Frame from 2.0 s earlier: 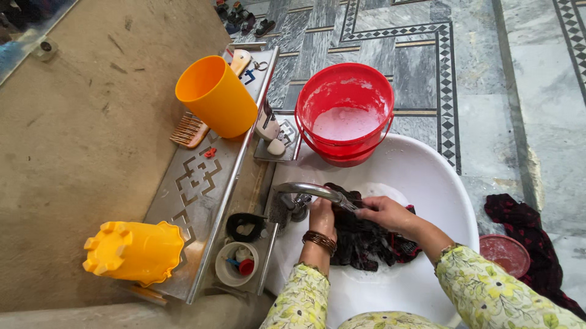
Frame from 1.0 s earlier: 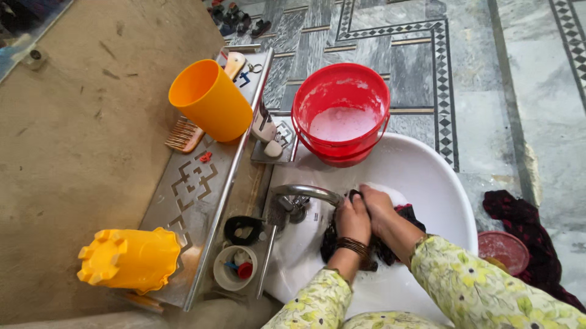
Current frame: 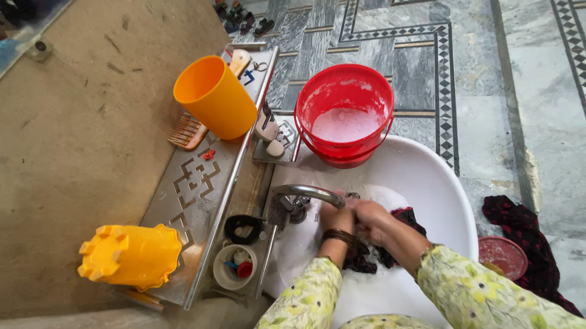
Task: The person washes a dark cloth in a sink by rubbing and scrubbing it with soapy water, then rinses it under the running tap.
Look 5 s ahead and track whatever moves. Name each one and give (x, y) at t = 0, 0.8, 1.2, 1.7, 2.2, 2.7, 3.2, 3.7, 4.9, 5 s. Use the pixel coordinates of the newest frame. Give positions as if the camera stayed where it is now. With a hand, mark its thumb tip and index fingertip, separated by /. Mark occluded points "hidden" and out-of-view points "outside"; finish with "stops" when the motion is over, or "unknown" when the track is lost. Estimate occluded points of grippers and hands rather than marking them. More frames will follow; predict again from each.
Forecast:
black cloth with red pattern: (374, 247) (366, 240) (369, 242) (367, 238) (369, 246) (374, 245) (368, 233) (365, 231) (374, 230) (371, 231)
left hand: (343, 193)/(344, 195) (339, 204)/(334, 196) (350, 205)/(351, 204) (354, 204)/(351, 200) (322, 188)/(327, 191) (351, 194)/(350, 191) (333, 187)/(337, 182) (337, 187)/(340, 185) (347, 208)/(338, 194) (357, 208)/(357, 196)
right hand: (346, 199)/(344, 209) (355, 202)/(358, 198) (358, 199)/(355, 207) (370, 197)/(366, 192) (342, 203)/(338, 212) (358, 188)/(349, 197) (366, 202)/(358, 193) (365, 183)/(357, 193) (376, 173)/(369, 180) (372, 190)/(368, 188)

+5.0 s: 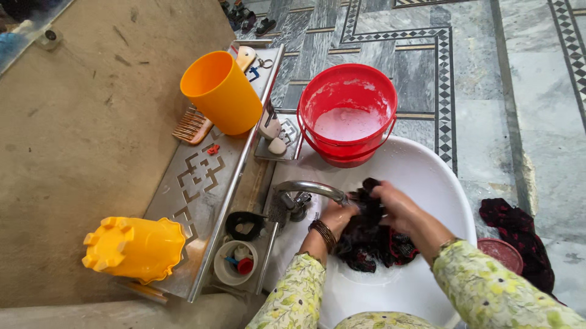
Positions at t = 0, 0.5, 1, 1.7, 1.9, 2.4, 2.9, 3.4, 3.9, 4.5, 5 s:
black cloth with red pattern: (372, 232) (372, 245) (370, 242) (379, 228) (373, 227) (371, 245) (373, 221) (366, 228) (371, 245) (365, 205) (378, 229)
left hand: (358, 209)/(358, 197) (352, 192)/(347, 189) (355, 196)/(343, 192) (368, 210)/(361, 197) (354, 194)/(351, 201) (348, 192)/(353, 207) (342, 196)/(347, 190) (339, 199)/(339, 193) (355, 194)/(356, 195) (373, 233)/(364, 208) (342, 210)/(342, 208)
right hand: (373, 191)/(370, 189) (364, 189)/(350, 196) (353, 200)/(348, 208) (368, 185)/(362, 190) (391, 172)/(371, 182) (353, 193)/(351, 206) (391, 176)/(386, 175) (374, 182)/(366, 188) (356, 197)/(342, 214) (375, 173)/(358, 174) (403, 176)/(405, 171)

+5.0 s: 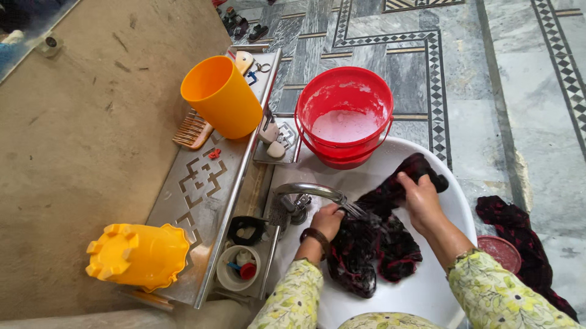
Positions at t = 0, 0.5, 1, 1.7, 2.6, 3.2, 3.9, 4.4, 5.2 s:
black cloth with red pattern: (377, 228) (377, 230) (374, 227) (369, 231) (369, 237) (368, 235) (376, 243) (370, 235) (367, 229)
left hand: (341, 211)/(341, 209) (352, 212)/(343, 201) (355, 201)/(348, 198) (343, 194)/(338, 187) (324, 190)/(328, 194) (338, 189)/(339, 187) (365, 191)/(361, 193) (339, 177)/(339, 179) (324, 186)/(324, 178)
right hand: (401, 175)/(402, 170) (383, 200)/(384, 195) (381, 197)/(387, 180) (376, 196)/(366, 198) (360, 211)/(360, 216) (370, 206)/(371, 210) (372, 185)/(361, 189) (359, 187)/(352, 197) (375, 206)/(380, 206)

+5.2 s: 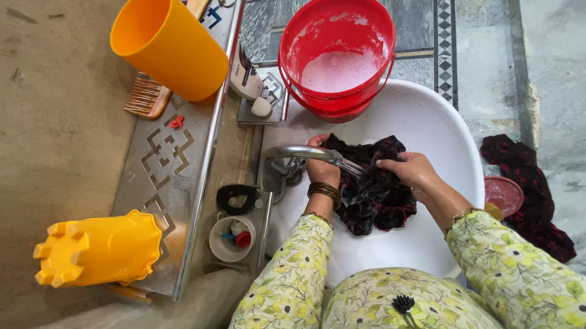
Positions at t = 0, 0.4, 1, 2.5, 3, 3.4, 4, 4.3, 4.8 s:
black cloth with red pattern: (372, 188) (379, 186) (377, 201) (380, 194) (385, 199) (383, 196) (384, 195) (389, 176) (380, 185)
left hand: (325, 145)/(324, 136) (377, 151)/(362, 139) (356, 158)/(354, 158) (364, 165)/(365, 163) (369, 148)/(367, 148) (355, 151)/(355, 160) (345, 141)/(351, 149) (378, 173)/(372, 161) (352, 144)/(342, 138)
right hand: (381, 164)/(386, 163) (385, 152)/(375, 150) (373, 139)/(370, 152) (386, 175)/(369, 155) (377, 127)/(375, 142) (371, 137)/(364, 152) (354, 150)/(361, 164) (394, 138)/(393, 130) (375, 148)/(368, 153)

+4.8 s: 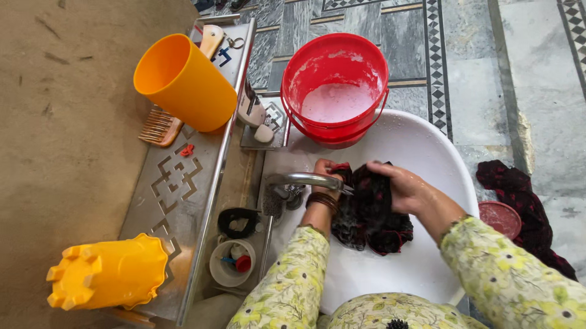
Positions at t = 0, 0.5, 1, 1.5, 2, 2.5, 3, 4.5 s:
black cloth with red pattern: (372, 208) (380, 223) (380, 200) (386, 182) (379, 212) (386, 183) (379, 202) (368, 202)
left hand: (344, 167)/(335, 161) (364, 173)/(363, 176) (361, 193)/(361, 182) (355, 180)/(347, 172) (362, 185)/(354, 171) (372, 193)/(362, 168) (355, 188)/(360, 175) (348, 171)/(351, 182)
right hand: (366, 173)/(359, 178) (350, 168)/(343, 172) (369, 144)/(368, 157) (404, 116)/(394, 125) (368, 199)/(355, 188) (385, 162)/(370, 157) (408, 198)/(392, 173) (366, 167)/(362, 178)

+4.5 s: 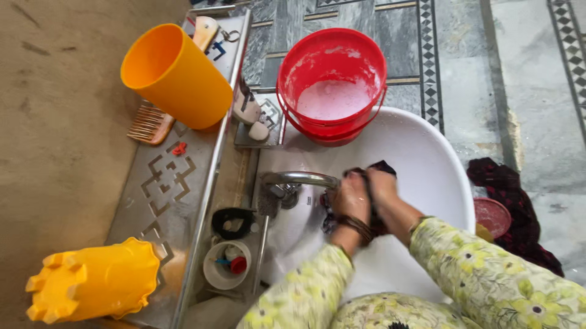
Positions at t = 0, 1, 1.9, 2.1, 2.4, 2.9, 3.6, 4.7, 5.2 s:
left hand: (354, 172)/(356, 184) (344, 169)/(354, 183) (344, 179)/(352, 181) (368, 179)/(368, 184) (355, 164)/(358, 176) (339, 171)/(341, 176) (344, 180)/(346, 178) (332, 167)/(360, 168) (387, 198)/(361, 171)
right hand: (371, 169)/(367, 180) (363, 178)/(354, 185) (367, 186)/(363, 188) (372, 172)/(354, 180) (365, 180)/(358, 188) (356, 174)/(351, 190) (386, 166)/(360, 177) (381, 170)/(373, 175) (357, 169)/(346, 175)

